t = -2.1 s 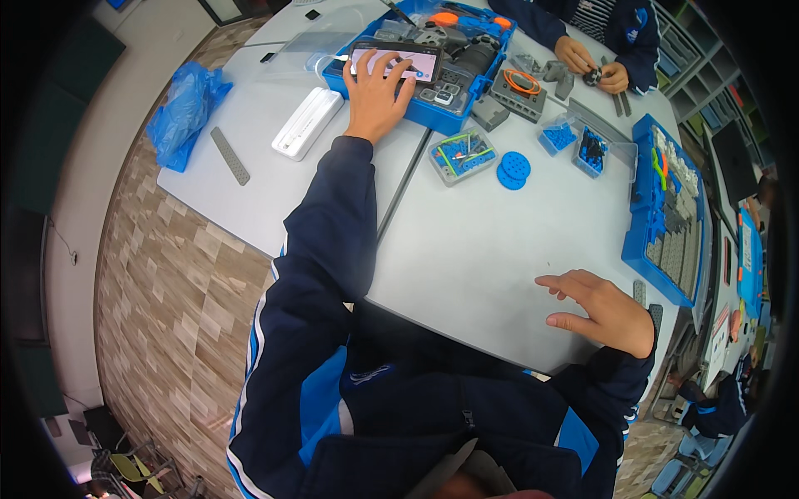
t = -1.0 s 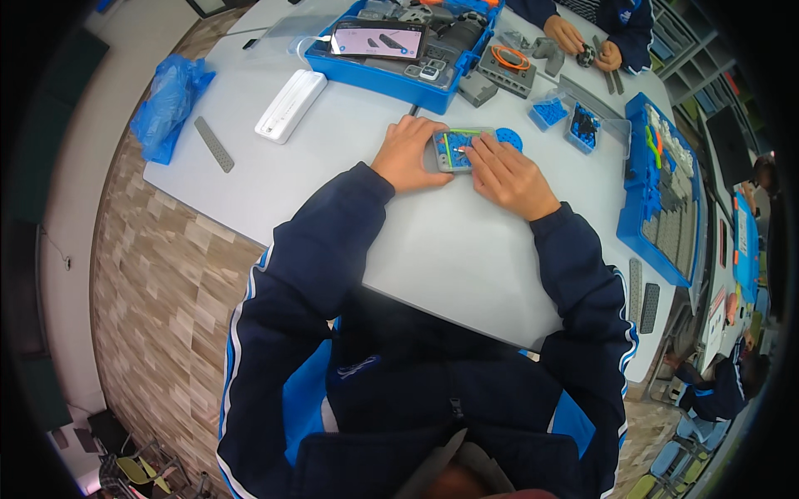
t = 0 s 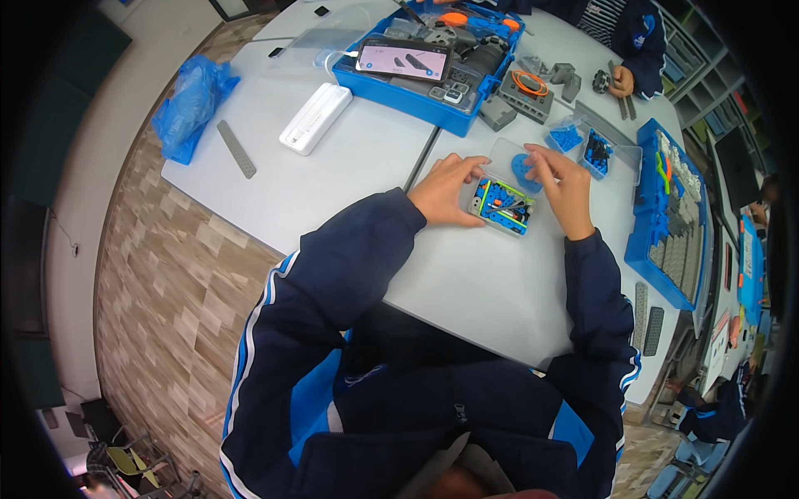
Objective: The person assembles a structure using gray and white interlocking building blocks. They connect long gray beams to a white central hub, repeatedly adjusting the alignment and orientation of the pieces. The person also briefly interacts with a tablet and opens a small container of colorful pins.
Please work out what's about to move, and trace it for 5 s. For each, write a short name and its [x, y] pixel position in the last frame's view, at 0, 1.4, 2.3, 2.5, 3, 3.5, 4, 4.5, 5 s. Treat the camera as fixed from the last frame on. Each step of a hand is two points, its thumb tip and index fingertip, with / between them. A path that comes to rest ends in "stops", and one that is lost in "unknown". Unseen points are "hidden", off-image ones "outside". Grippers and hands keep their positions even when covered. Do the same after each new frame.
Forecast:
small clear hinged box of colorful parts: [502, 206] [537, 250] [536, 251] [536, 250] [537, 249] [533, 235] stops
thin dark gray shaft: hidden [552, 226] [591, 211] [605, 189] [642, 135] [622, 162] [598, 198] [661, 172] [684, 109]
left hand: [479, 224]/[490, 161] [506, 268]/[532, 221] [508, 269]/[528, 215] [512, 270]/[530, 215] [513, 269]/[529, 214] [507, 255]/[521, 200] [502, 253]/[519, 200] stops
right hand: [533, 166]/[528, 154] [553, 261]/[559, 238] [597, 226]/[590, 222] [611, 201]/[595, 199] [631, 150]/[624, 145] [632, 168]/[622, 163] [617, 191]/[608, 192] [669, 177]/[661, 163] [690, 133]/[691, 121]

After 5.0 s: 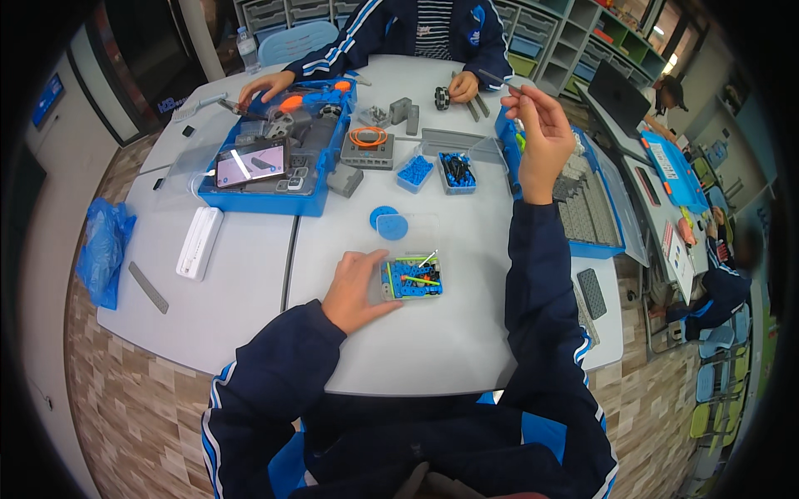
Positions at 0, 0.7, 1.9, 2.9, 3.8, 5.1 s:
small clear hinged box of colorful parts: [412, 277] [413, 276] [411, 274] [409, 272] [411, 271] [390, 267]
thin dark gray shaft: [498, 81] [436, 249] stops
thin silver metal shaft: [428, 258] [428, 258] hidden hidden [439, 243] [440, 241]
left hand: [394, 304]/[386, 252] [398, 302]/[388, 250] [399, 302]/[389, 250] [399, 299]/[387, 248] [396, 298]/[383, 246] [377, 294]/[359, 229]
right hand: [522, 99]/[520, 86] [462, 244]/[457, 234] [442, 291]/[435, 285] [437, 278]/[436, 273] [466, 237]/[461, 230] [458, 242]/[458, 235]

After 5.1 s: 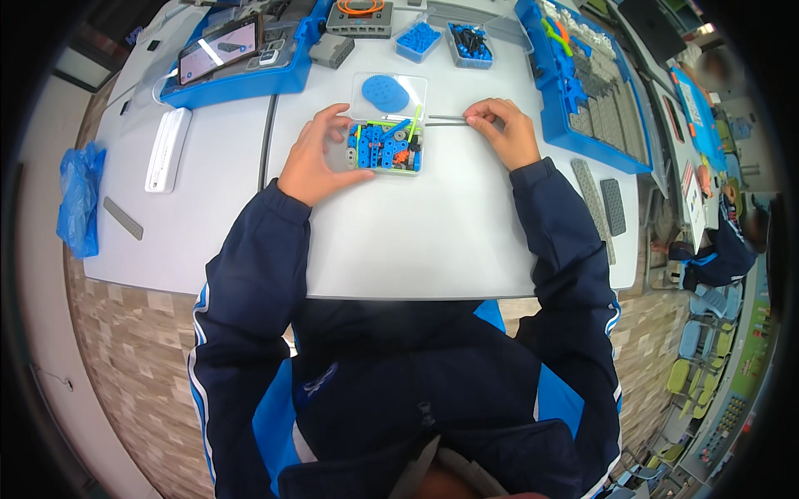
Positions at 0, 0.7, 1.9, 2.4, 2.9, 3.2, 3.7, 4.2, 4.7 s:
thin silver metal shaft: [447, 117] [447, 121] [447, 124] [446, 122] [444, 122] [448, 123] outside outside [482, 88]
left hand: [370, 177]/[348, 103] [365, 177]/[346, 98] [334, 126]/[314, 89] [334, 127]/[313, 91] [336, 128]/[315, 92] [338, 129]/[320, 91] [340, 130]/[323, 94] [341, 132]/[329, 97] [224, 48]/[225, 36]
right hand: [469, 121]/[468, 114] [468, 126]/[470, 119] [472, 129]/[472, 120] [468, 130]/[470, 119] [467, 130]/[464, 122] [472, 128]/[475, 123] outside [502, 3]/outside [500, 99]/[488, 92]

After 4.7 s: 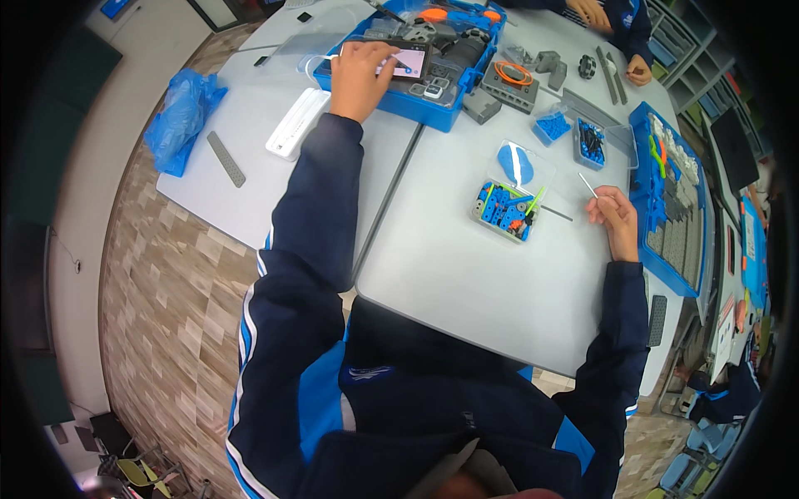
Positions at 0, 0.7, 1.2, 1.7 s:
left hand: [393, 60]/[397, 49] [399, 76]/[399, 64] [383, 64]/[377, 48] [398, 70]/[394, 53]

